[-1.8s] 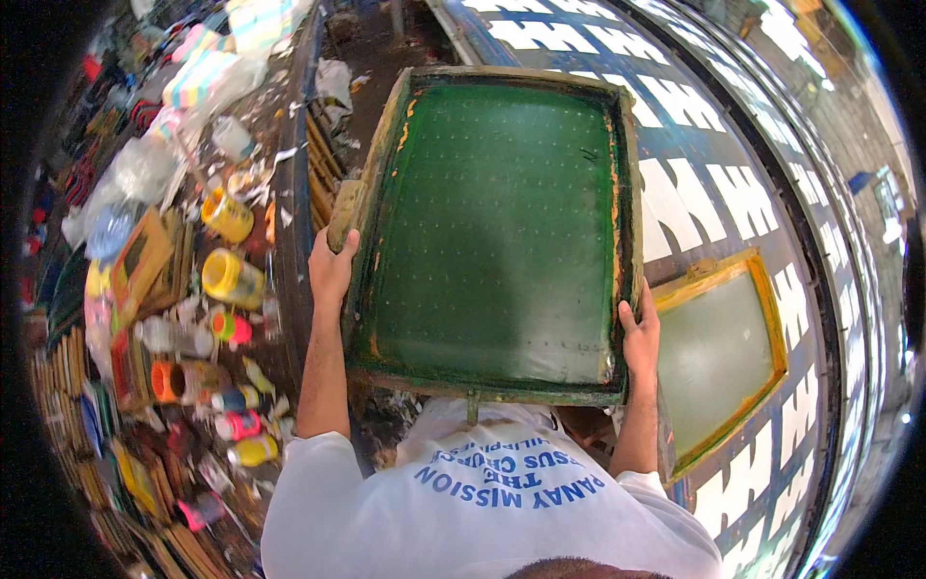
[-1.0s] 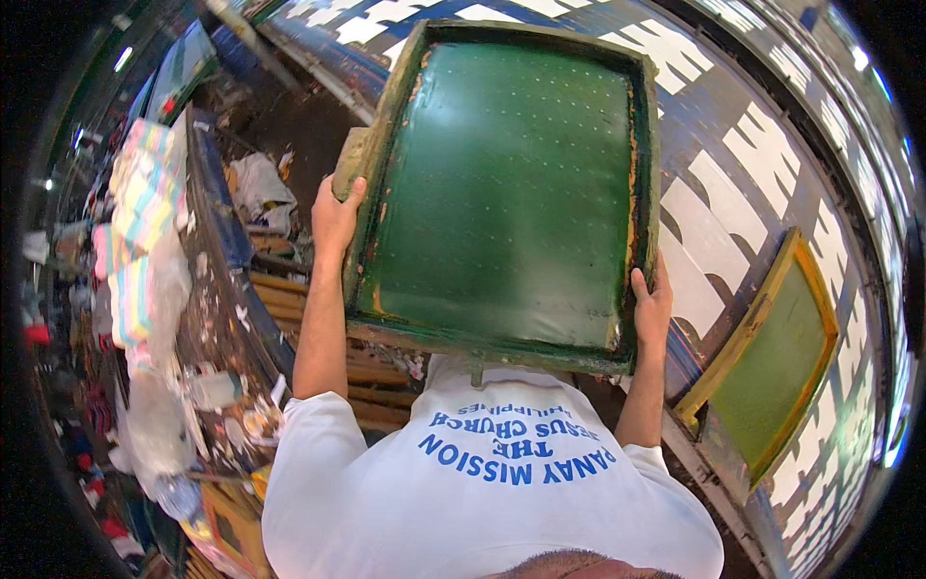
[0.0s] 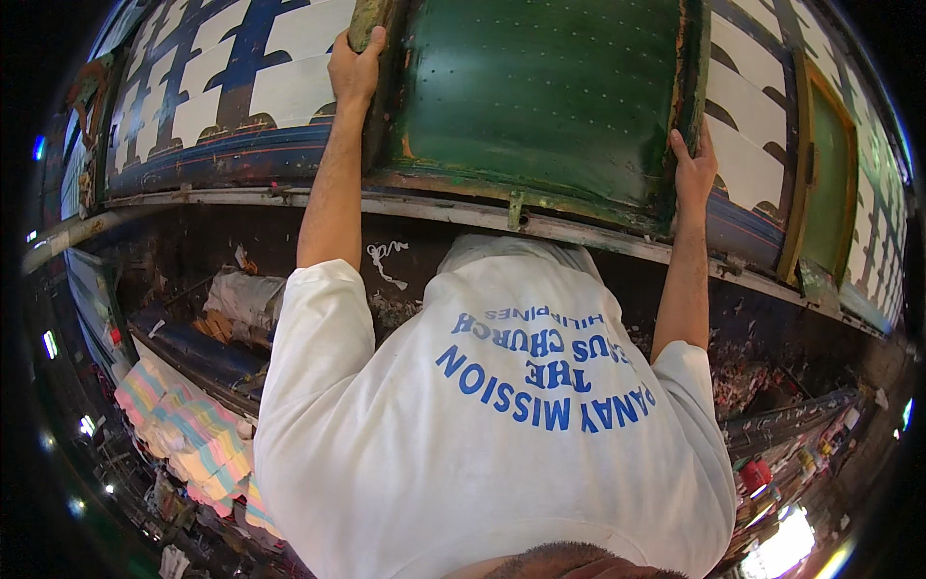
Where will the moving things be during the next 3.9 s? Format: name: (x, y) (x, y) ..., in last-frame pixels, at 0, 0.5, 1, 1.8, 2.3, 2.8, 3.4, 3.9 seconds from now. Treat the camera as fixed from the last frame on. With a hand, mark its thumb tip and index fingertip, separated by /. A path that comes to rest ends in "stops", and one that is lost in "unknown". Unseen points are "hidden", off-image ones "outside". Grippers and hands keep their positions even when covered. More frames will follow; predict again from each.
left hand: (382, 27)/(360, 28) (378, 39)/(359, 39) (387, 37)/(365, 40) (337, 107)/(338, 104) (346, 134)/(341, 131) (389, 122)/(385, 107) (552, 159)/(556, 142) (617, 156)/(613, 156)
right hand: (673, 126)/(696, 111) (661, 133)/(687, 117) (651, 131)/(677, 110) (647, 234)/(667, 226) (654, 233)/(661, 238) (668, 244)/(668, 251) (661, 313)/(662, 324) (694, 324)/(694, 320)

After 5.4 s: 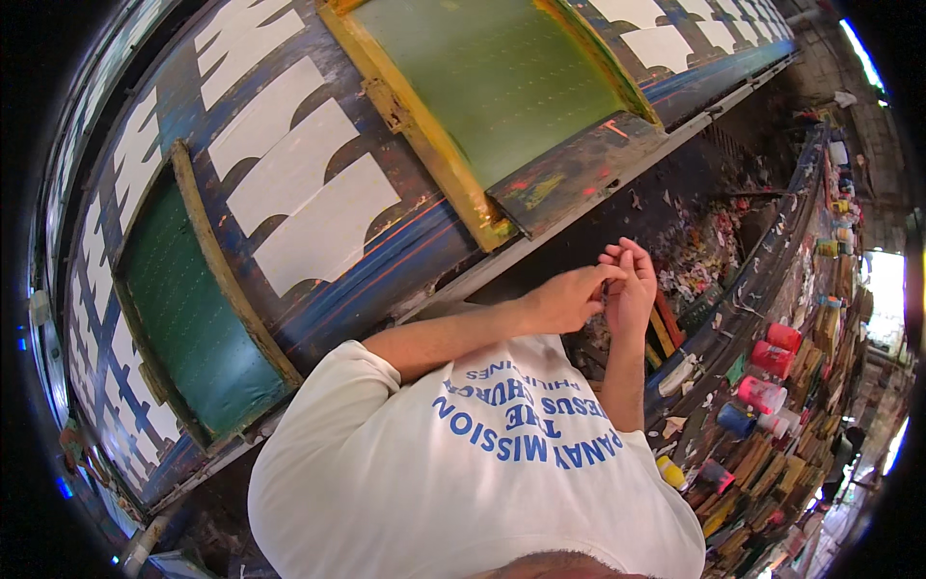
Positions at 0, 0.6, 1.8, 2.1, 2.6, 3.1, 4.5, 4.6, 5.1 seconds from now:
paint-stained wooden board: (579, 174) (579, 174) (579, 174) (579, 174) (579, 174) (579, 174) (572, 166) (571, 165) (570, 147)
left hand: (604, 305)/(613, 292) (660, 177)/(667, 179) (711, 163)/(712, 176) (698, 189)/(702, 184) (691, 216)/(697, 207) (695, 232)/(682, 219) (563, 205)/(565, 171) (563, 198)/(565, 166) (562, 182)/(567, 154)
right hand: (631, 250)/(615, 241) (678, 186)/(669, 165) (717, 198)/(714, 188) (733, 207)/(729, 190) (727, 209)/(725, 200) (735, 212)/(722, 199) (658, 126)/(638, 110) (654, 123)/(637, 108) (651, 98)/(640, 79)

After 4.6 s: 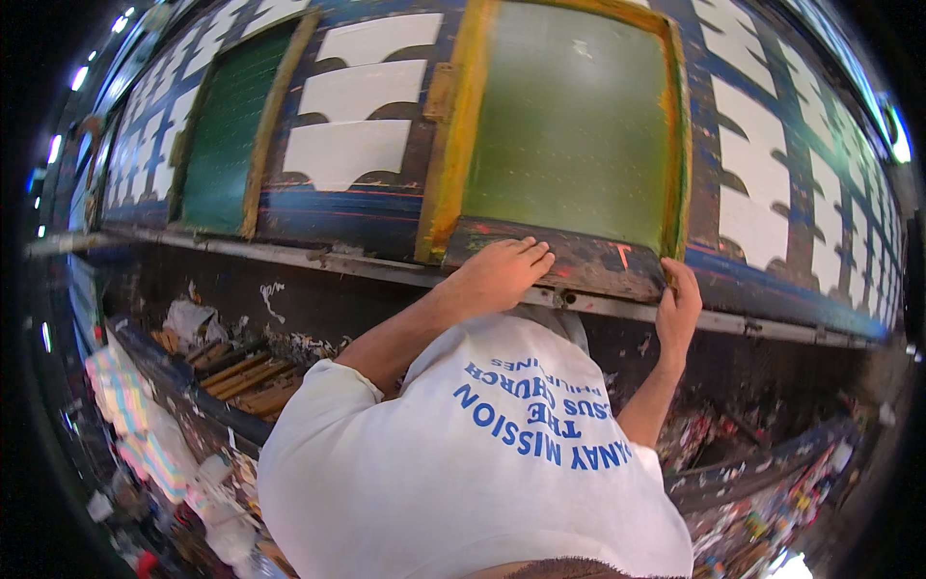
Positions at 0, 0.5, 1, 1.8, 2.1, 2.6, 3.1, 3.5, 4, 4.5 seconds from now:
paint-stained wooden board: (557, 261) (547, 243) (331, 294) (187, 293) (168, 254) (180, 220) (189, 217) (190, 220) (203, 224) (203, 224)
left hand: (522, 280)/(548, 256) (505, 259)/(525, 239) (332, 309)/(333, 293) (194, 312)/(192, 302) (171, 273)/(170, 263) (181, 233)/(179, 223) (188, 239)/(188, 227) (189, 241)/(192, 233) (268, 170)/(274, 156) (253, 177)/(256, 178)
right hand: (673, 288)/(668, 262) (679, 260)/(677, 233) (456, 269)/(416, 260) (221, 285)/(198, 275) (198, 249)/(180, 239) (212, 227)/(200, 210) (219, 231)/(212, 211) (221, 245)/(216, 222) (244, 286)/(245, 271) (290, 337)/(293, 326)

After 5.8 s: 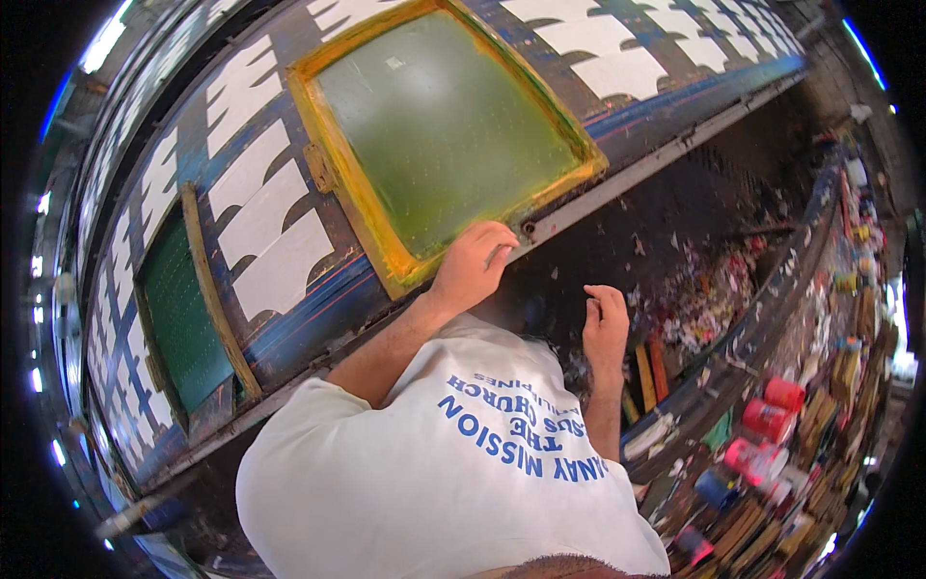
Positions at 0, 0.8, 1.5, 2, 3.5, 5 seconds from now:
yellow screen-printing frame: (438, 133) (443, 123) (545, 41) (796, 177) (822, 345) (818, 349)
left hand: (503, 251)/(509, 244) (333, 192)/(313, 204) (347, 70)/(320, 83) (739, 62)/(725, 47) (838, 311)/(840, 305) (803, 312)/(807, 319)
right hand: (591, 299)/(591, 288) (584, 164)/(594, 153) (654, 160)/(648, 143) (761, 283)/(761, 280) (780, 330)/(768, 346) (763, 348)/(760, 352)

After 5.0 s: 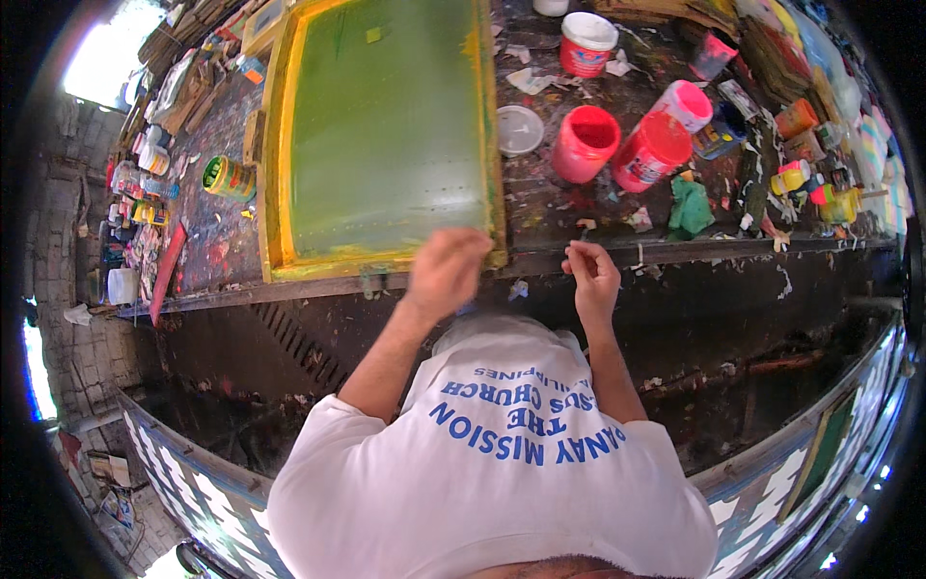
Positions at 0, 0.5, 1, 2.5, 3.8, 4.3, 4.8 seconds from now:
left hand: (472, 257)/(482, 246) (663, 340)/(687, 340) (732, 376)/(740, 378) (844, 362)/(845, 365) (852, 399)/(851, 402) (818, 427)/(815, 432) (834, 421)/(832, 420)
right hand: (577, 250)/(574, 241) (708, 332)/(699, 325) (735, 397)/(732, 390) (830, 409)/(828, 410) (817, 431)/(815, 430) (816, 386)/(815, 383) (816, 421)/(814, 423)

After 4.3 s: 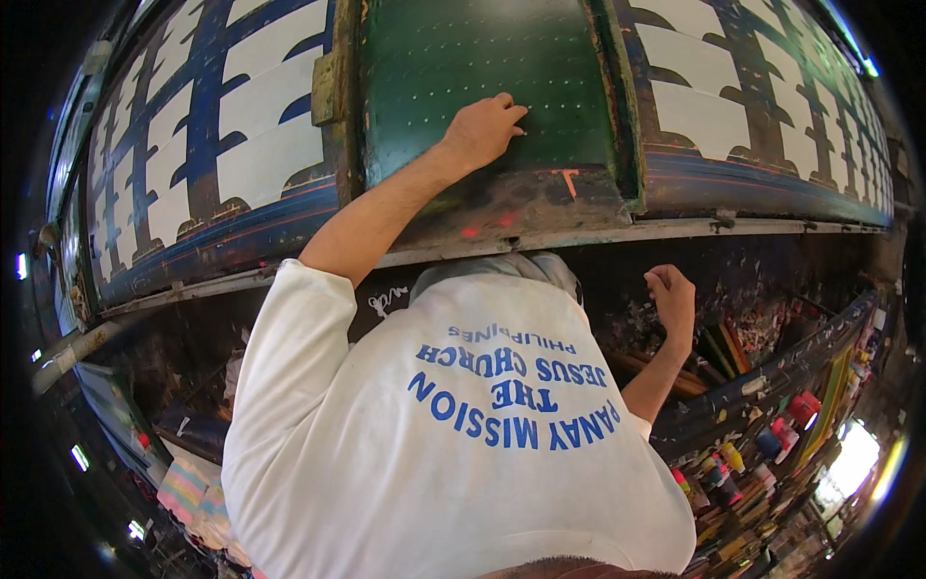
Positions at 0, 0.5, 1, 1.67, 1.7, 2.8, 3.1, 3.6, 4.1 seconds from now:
left hand: (517, 128)/(518, 115) (509, 148)/(505, 149) (390, 298)/(385, 294) (365, 310)/(343, 290) (365, 305)/(344, 284) (548, 41)/(541, 14) (570, 41)/(560, 14) (582, 111)/(591, 80) (431, 54)/(400, 36)
right hand: (651, 272)/(654, 276) (675, 209)/(672, 202) (596, 40)/(596, 29) (606, 16)/(609, 16) (611, 17)/(614, 18) (664, 290)/(667, 276) (708, 270)/(707, 264) (679, 140)/(674, 127) (540, 53)/(543, 27)

